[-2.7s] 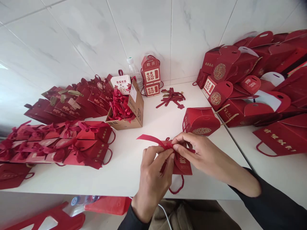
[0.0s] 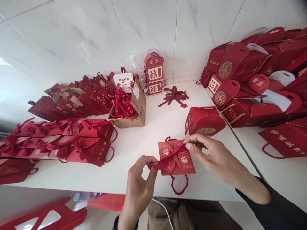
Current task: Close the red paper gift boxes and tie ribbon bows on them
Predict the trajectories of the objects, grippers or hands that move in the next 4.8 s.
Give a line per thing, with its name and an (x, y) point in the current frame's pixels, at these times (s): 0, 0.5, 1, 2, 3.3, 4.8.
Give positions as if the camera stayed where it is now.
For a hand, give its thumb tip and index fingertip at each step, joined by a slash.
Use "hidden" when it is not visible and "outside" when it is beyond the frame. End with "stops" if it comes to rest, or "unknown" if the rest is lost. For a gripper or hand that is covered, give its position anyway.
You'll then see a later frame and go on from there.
small red gift box with gold characters and cord handle: (176, 158) (176, 158) (176, 158) (174, 152) stops
red satin ribbon: (172, 155) (172, 156) (172, 153) (171, 150) (175, 143) (175, 146)
left hand: (155, 162)/(158, 164) (162, 168)/(164, 165) (156, 165)/(162, 165) (163, 158)/(163, 148) (164, 153)/(167, 155) (168, 151)/(170, 145)
right hand: (186, 143)/(185, 147) (185, 142)/(183, 145) (185, 138)/(185, 143) (204, 127)/(203, 132) (183, 140)/(183, 144) (182, 131)/(180, 125)

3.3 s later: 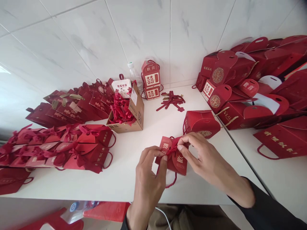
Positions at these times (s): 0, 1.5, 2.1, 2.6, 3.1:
red satin ribbon: (173, 148) (173, 150) (173, 150) (173, 154) (173, 154)
left hand: (163, 157)/(165, 159) (166, 155)/(168, 150) (164, 156)/(166, 151) (159, 161)/(162, 163) (153, 164)/(157, 162)
right hand: (181, 144)/(180, 148) (179, 135)/(177, 129) (185, 135)/(184, 130) (183, 143)/(184, 148) (183, 146)/(182, 144)

